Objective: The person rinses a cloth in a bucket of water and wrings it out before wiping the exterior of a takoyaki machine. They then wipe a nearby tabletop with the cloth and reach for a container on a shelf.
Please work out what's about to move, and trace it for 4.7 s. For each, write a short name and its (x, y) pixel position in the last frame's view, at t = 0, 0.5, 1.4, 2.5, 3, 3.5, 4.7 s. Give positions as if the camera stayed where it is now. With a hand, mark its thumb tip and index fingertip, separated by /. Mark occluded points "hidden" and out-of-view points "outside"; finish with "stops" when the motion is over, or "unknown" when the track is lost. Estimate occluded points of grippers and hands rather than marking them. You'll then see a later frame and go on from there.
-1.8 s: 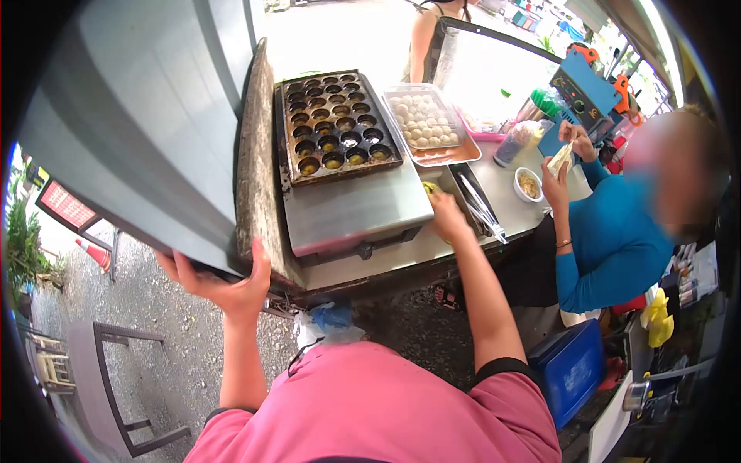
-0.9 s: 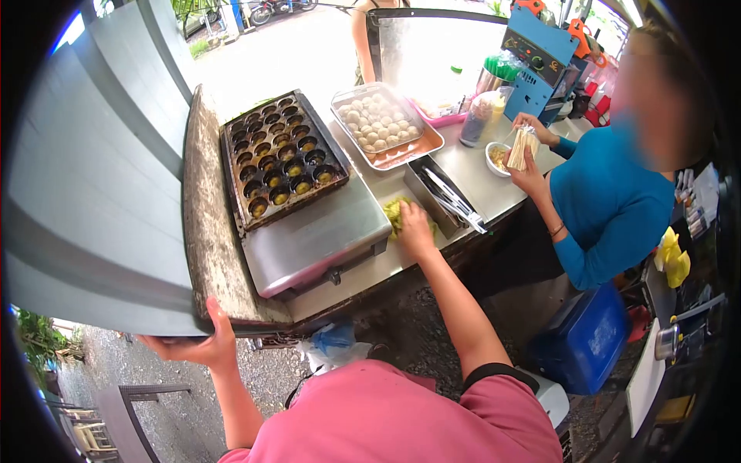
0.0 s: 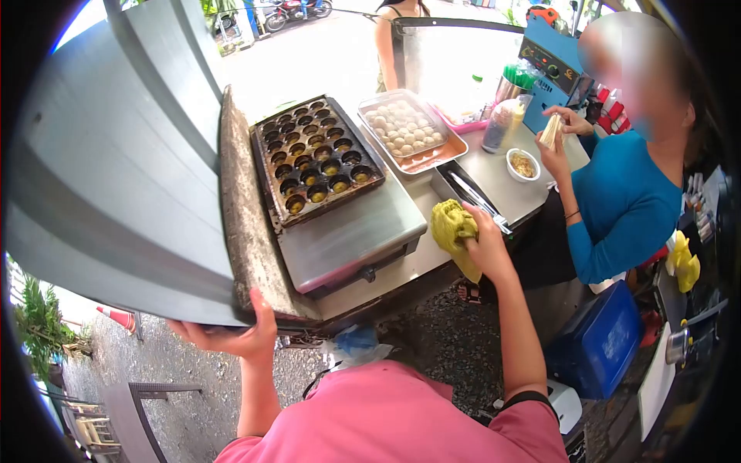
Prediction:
yellow-green cloth: (455, 233) (400, 285) (436, 221) (340, 111) (348, 119) (366, 141) (433, 233)
left hand: (249, 288)/(177, 314) (251, 293)/(177, 316) (238, 296)/(178, 320) (237, 352)/(203, 364) (231, 370)/(221, 374) (235, 352)/(207, 361) (235, 297)/(182, 314)
right hand: (474, 237)/(468, 208) (245, 383)/(216, 293) (434, 240)/(422, 225) (339, 108)/(337, 108) (351, 137)/(350, 137) (376, 164)/(373, 164) (451, 258)/(440, 252)

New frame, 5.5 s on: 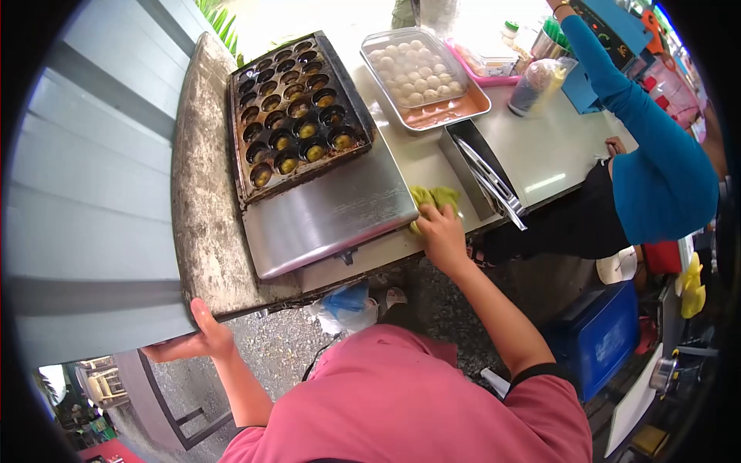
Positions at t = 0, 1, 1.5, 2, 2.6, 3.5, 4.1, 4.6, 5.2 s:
yellow-green cloth: (434, 203) (443, 237) (414, 152) (467, 259) (408, 246) (446, 261) (320, 250) (415, 220) (453, 234)
left hand: (188, 298)/(136, 328) (189, 298)/(133, 329) (189, 299)/(130, 333) (187, 298)/(132, 331) (189, 299)/(131, 328) (192, 298)/(129, 333) (196, 298)/(130, 331) (195, 299)/(128, 333) (208, 300)/(127, 334)
right hand: (431, 235)/(418, 222) (450, 259)/(446, 239) (417, 167)/(411, 153) (481, 273)/(478, 256) (413, 261)/(414, 239) (470, 272)/(447, 241) (314, 272)/(302, 245) (417, 238)/(408, 210) (483, 232)/(471, 203)

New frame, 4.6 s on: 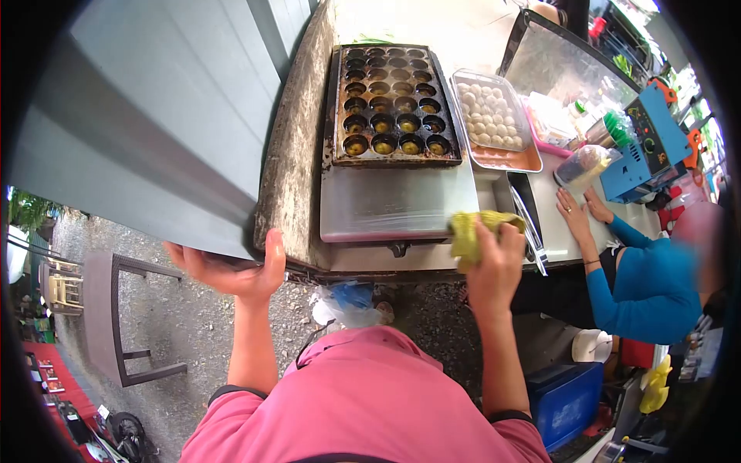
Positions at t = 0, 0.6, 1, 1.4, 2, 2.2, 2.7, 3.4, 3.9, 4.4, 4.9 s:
yellow-green cloth: (482, 235) (495, 259) (476, 264) (491, 267) (517, 293) (520, 293) (494, 298) (454, 254) (352, 241) (406, 309) (470, 301)
left hand: (269, 228)/(176, 231) (285, 234)/(175, 232) (301, 237)/(169, 233) (300, 237)/(180, 226) (294, 233)/(184, 221) (296, 235)/(186, 221) (294, 234)/(190, 219) (290, 235)/(198, 219) stops
right hand: (477, 250)/(481, 225) (520, 265)/(517, 239) (495, 263)/(494, 246) (535, 265)/(514, 248) (566, 297)/(544, 267) (564, 298)/(541, 269) (521, 284)/(515, 266) (435, 268)/(464, 215) (338, 284)/(339, 218) (417, 306)/(410, 286) (497, 287)/(496, 266)

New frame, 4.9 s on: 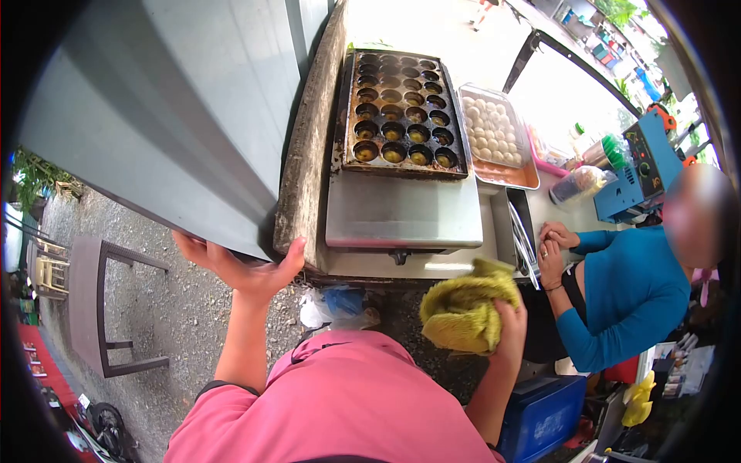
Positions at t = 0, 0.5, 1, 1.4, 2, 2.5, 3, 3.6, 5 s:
yellow-green cloth: (469, 310) (440, 238) (352, 224) (345, 262) (456, 324) (457, 244) (378, 216) (391, 321) (362, 291)
right hand: (495, 298)/(495, 278) (430, 244)/(461, 222) (342, 250)/(358, 203) (363, 284)/(357, 253) (474, 319)/(471, 299) (457, 253)/(477, 225) (374, 224)/(378, 190) (411, 322)/(402, 299) (369, 299)/(363, 284)

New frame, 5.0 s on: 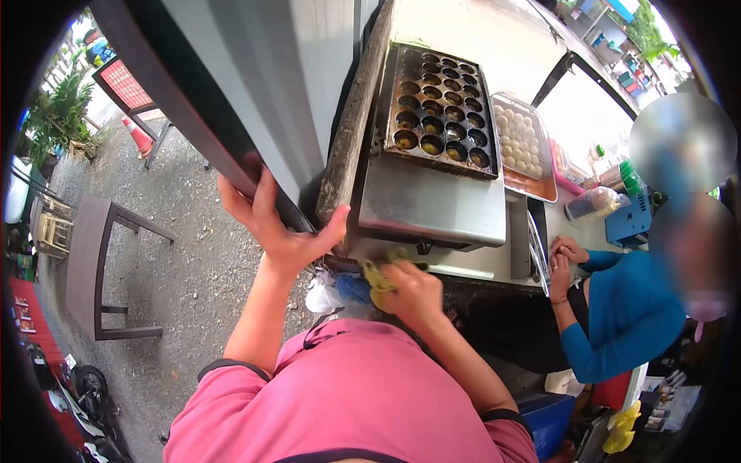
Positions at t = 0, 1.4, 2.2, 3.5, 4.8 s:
yellow-green cloth: (386, 275) (477, 286) (477, 274) (599, 302) hidden
left hand: (340, 202)/(266, 161) (330, 196)/(245, 171) (349, 209)/(228, 183) (208, 161)/(235, 151) unknown
right hand: (391, 284)/(388, 269) (485, 300)/(483, 286) (476, 300)/(480, 282) (622, 332)/(621, 276) unknown

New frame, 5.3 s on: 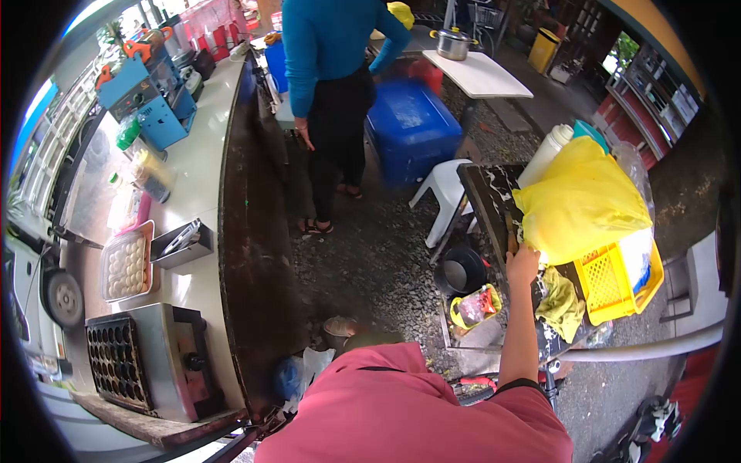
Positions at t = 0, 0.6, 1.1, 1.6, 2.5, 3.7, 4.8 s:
yellow-green cloth: (560, 303) (560, 303) (560, 303) (560, 303) (560, 303) (560, 303) (500, 142)
wooden-handled knife: (472, 209) (360, 139) hidden hidden hidden hidden hidden

